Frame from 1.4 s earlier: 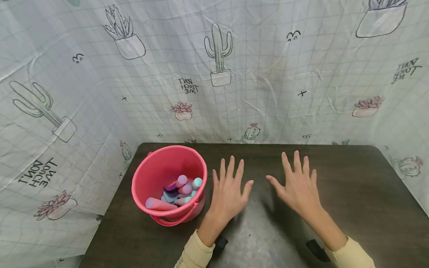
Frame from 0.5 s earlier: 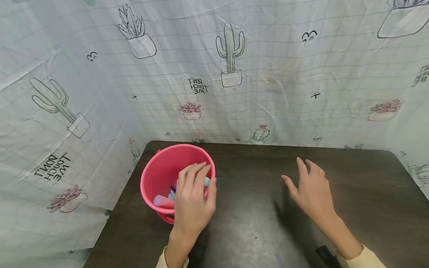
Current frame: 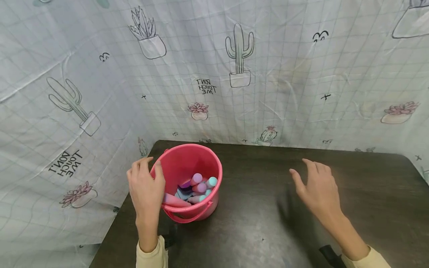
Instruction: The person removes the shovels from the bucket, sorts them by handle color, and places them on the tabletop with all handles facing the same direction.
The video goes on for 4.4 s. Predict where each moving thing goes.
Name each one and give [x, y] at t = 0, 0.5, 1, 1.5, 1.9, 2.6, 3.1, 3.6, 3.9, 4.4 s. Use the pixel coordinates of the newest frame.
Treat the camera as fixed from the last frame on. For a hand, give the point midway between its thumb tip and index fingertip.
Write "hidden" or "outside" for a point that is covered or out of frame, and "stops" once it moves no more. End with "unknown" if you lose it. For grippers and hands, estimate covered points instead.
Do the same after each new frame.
left hand: [164, 161] [162, 166] [163, 168] stops
right hand: [304, 167] [307, 167] [300, 166] [290, 160] [273, 158] [241, 157] [216, 164] [204, 171] [201, 172] [202, 176]

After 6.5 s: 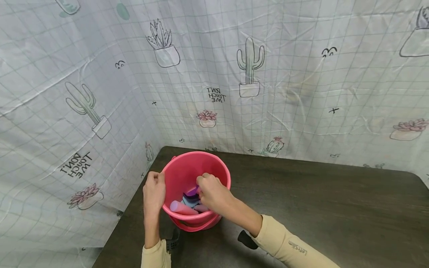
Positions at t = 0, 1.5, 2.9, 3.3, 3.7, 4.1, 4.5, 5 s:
purple toy shovel with pink handle: [196, 191] [199, 189] [226, 168] [234, 167] [242, 164] [252, 161] [261, 158] [273, 155]
right hand: [206, 191] [209, 187] [249, 170] [261, 170] [270, 168] [279, 165] [288, 162] [300, 158]

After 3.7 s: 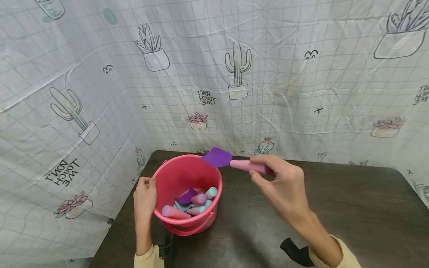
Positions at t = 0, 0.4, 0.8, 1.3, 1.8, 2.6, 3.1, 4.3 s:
purple toy shovel with pink handle: [233, 163] [242, 160] [251, 158] [263, 154] [270, 154] [281, 158] [285, 163] [295, 171]
right hand: [260, 166] [268, 163] [277, 160] [288, 156] [297, 155] [307, 160] [309, 165] [307, 173]

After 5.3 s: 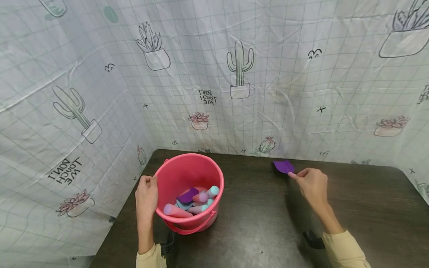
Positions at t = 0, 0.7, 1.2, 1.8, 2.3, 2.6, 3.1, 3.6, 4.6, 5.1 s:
purple toy shovel with pink handle: [290, 173] [285, 179] [282, 180] [280, 178] [279, 179] [279, 180] stops
right hand: [299, 176] [296, 184] [294, 186] [289, 184] [288, 184] [288, 186] [288, 187] [289, 181] [289, 176] [287, 175]

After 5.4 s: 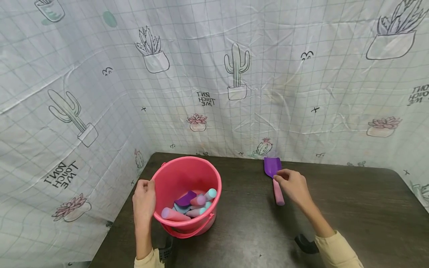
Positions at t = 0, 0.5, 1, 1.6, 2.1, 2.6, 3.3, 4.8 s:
right hand: [281, 174] [277, 171] [272, 168] [268, 166] [262, 163] [258, 163] [253, 170] [237, 167]

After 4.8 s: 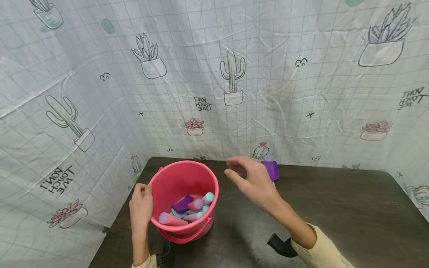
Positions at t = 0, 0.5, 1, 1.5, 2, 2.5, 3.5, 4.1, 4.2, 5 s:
right hand: [233, 167] [225, 171] [222, 173] [216, 177] [212, 179] [206, 182] [196, 190] [195, 197] [194, 199] [192, 202]

